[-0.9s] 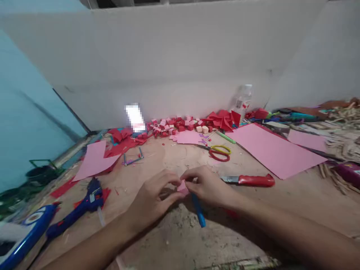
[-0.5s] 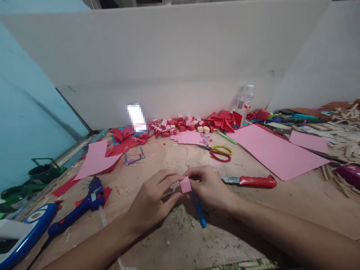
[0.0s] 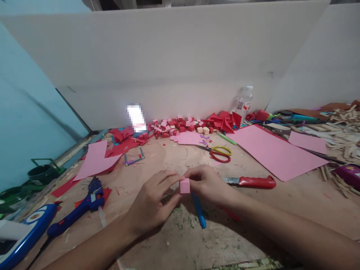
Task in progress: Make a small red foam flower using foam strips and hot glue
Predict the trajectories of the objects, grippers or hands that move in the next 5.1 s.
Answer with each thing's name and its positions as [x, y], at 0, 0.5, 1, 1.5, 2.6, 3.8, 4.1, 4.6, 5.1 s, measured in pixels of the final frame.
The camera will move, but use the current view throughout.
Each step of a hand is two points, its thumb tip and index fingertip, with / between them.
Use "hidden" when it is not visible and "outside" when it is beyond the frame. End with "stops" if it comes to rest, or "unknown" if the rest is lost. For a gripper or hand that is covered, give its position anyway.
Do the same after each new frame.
pink paper cube: [184, 186] [172, 172] [175, 173] hidden [124, 133] [199, 147] stops
left hand: [180, 192]/[186, 181] [176, 179]/[176, 172] [176, 174]/[174, 173] [174, 174]/[169, 185] [132, 135]/[129, 136] [147, 137]/[147, 133] [150, 133]/[150, 130] [134, 143]/[134, 140] [119, 132]/[115, 129]
right hand: [184, 185]/[179, 191] [183, 172]/[184, 181] [184, 174]/[184, 184] [179, 183]/[182, 194] [179, 188]/[178, 198] [177, 194]/[174, 203] [177, 194]/[174, 202] [178, 194]/[178, 205] [177, 194]/[178, 207]

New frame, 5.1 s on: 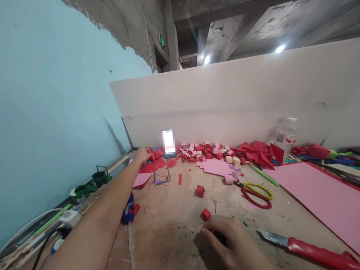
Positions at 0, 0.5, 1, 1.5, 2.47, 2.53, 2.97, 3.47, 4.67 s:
creased red paper square: hidden [179, 138] [221, 196] [215, 195] [211, 211] [211, 211] [212, 211] [210, 212] [208, 219]
creased red paper square: hidden hidden [212, 191] [191, 182] [186, 198] stops
notched pink paper sheet: [142, 178] [142, 178] [142, 178] [142, 178] [142, 178] [116, 169] [120, 177] hidden [131, 174]
left hand: [154, 150]/[152, 148] [174, 140]/[174, 140] [214, 205]/[214, 201] [189, 181]/[190, 183] [149, 176]/[146, 171] [144, 171]/[140, 167] [121, 158]/[128, 153] unknown
right hand: [202, 231]/[203, 248] [210, 203]/[205, 206] [217, 193]/[214, 198] [212, 193]/[213, 201] [211, 209]/[208, 209] [211, 210]/[208, 209] [213, 210]/[210, 207] [212, 211]/[208, 210] [210, 215]/[203, 215]

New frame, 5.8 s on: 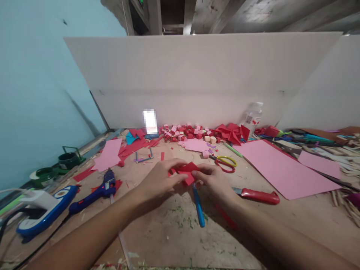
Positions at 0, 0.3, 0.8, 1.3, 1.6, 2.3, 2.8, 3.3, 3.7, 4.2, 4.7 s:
creased red paper square: [189, 172] [182, 170] [184, 170] [187, 172] [187, 175] [186, 161] [190, 165] [175, 179] [177, 163] [189, 163] [189, 171]
left hand: [187, 177]/[190, 168] [176, 165]/[179, 166] [177, 166]/[179, 162] [180, 169]/[181, 168] [179, 168]/[182, 162] [179, 166]/[182, 167] [183, 172]/[184, 174] [177, 169]/[180, 168] [177, 167]/[179, 170] [184, 175]/[188, 174] [187, 173]/[184, 169]
right hand: [190, 173]/[189, 173] [187, 174]/[185, 174] [186, 172]/[185, 176] [188, 174]/[185, 173] [183, 176]/[183, 180] [192, 165]/[188, 163] [186, 172]/[184, 163] [191, 165]/[190, 165] [189, 165]/[191, 172] [186, 171]/[185, 165] [182, 176]/[185, 176]

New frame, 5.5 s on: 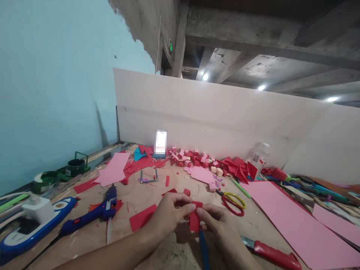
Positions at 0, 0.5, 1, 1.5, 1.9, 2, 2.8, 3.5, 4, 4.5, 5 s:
creased red paper square: [195, 216] [193, 215] [195, 230] [182, 197] [194, 203] [194, 204] [195, 206] [204, 202] [201, 202] stops
left hand: [197, 207]/[196, 209] [196, 203]/[194, 208] [196, 214]/[190, 220] [185, 183]/[179, 199] [198, 206]/[196, 202] [196, 215]/[195, 196] [193, 193]/[189, 208] [197, 212]/[197, 208] [197, 209]/[199, 214] [197, 204]/[194, 209] [197, 203]/[192, 216]
right hand: [194, 209]/[192, 216] [193, 210]/[189, 219] [190, 215]/[189, 231] [199, 204]/[197, 219] [198, 204]/[194, 212] [199, 202]/[196, 211] [197, 215]/[193, 204] [203, 202]/[200, 205] [201, 204]/[196, 206] [198, 210]/[193, 208] [198, 209]/[193, 211]

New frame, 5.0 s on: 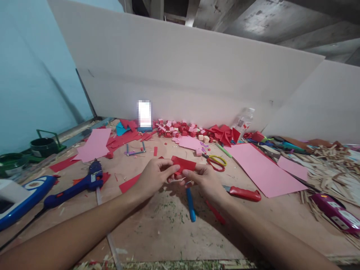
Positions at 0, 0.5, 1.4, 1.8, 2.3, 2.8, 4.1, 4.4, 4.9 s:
creased red paper square: [183, 166] [182, 168] [181, 172] [181, 172] [180, 172] [181, 173] [180, 174] [175, 171] [177, 171]
left hand: [181, 166]/[177, 177] [182, 169]/[177, 177] [180, 164]/[180, 167] [179, 166]/[181, 166] [180, 166]/[177, 173] [182, 167]/[179, 176] [182, 168]/[181, 177] [182, 177]/[182, 173] [180, 175]/[175, 168]
right hand: [181, 170]/[178, 173] [182, 169]/[179, 176] [184, 165]/[177, 170] [183, 168]/[180, 173] [183, 168]/[180, 175] [184, 165]/[180, 178] [180, 171]/[179, 174] [181, 170]/[179, 178] [176, 176]/[174, 179]

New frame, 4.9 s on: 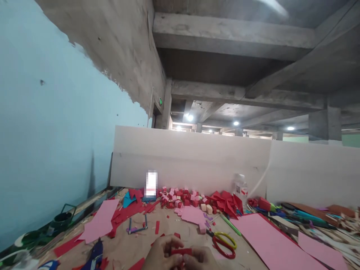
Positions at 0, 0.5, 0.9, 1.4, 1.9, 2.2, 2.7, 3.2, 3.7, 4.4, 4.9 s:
creased red paper square: [181, 252] [184, 250] [186, 249] [184, 251] [185, 254] [186, 253] [186, 249] [187, 247] [186, 251] [188, 246] [190, 246]

